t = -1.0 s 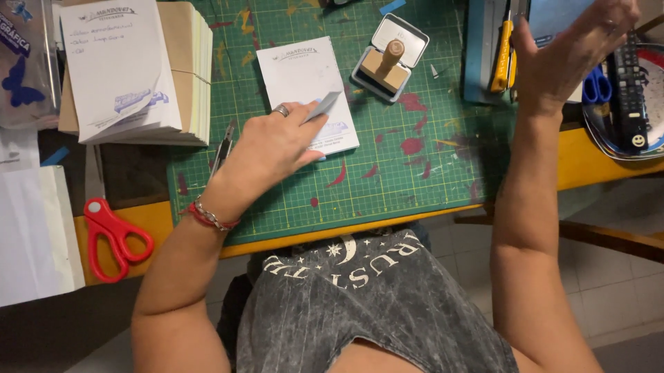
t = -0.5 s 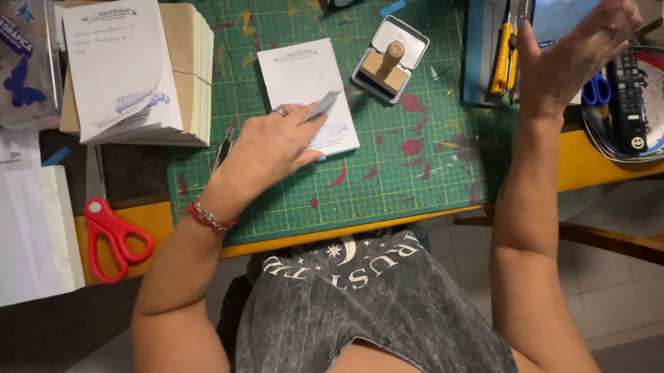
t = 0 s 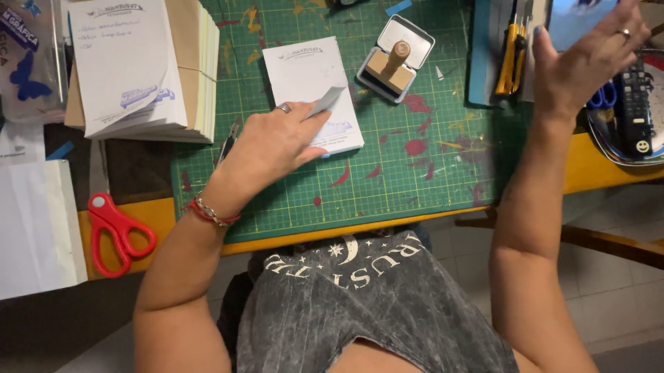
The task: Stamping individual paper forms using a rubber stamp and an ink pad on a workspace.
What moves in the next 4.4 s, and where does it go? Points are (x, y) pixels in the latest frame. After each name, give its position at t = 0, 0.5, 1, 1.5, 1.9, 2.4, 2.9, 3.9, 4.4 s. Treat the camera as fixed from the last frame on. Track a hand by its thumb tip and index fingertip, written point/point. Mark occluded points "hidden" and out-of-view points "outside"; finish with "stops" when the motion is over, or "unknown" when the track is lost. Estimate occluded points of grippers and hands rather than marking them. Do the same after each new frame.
wooden rubber stamp: (390, 67) (390, 67) (390, 67) (387, 69) (388, 66) (339, 120) (327, 129) (387, 67) (385, 67)
left hand: (324, 154)/(322, 114) (319, 144)/(319, 113) (305, 124)/(319, 114) (290, 117)/(326, 75) (287, 112)/(317, 64) (299, 110)/(308, 58) (303, 110)/(311, 59) (284, 117)/(344, 88) (326, 164)/(329, 136)
right hand: (534, 10)/outside (543, 30)/outside (342, 110)/(342, 88) (377, 64)/(397, 39) (391, 62)/(406, 61) (339, 113)/(350, 105) (328, 119)/(339, 116) (388, 58)/(398, 58) (390, 61)/(396, 56)

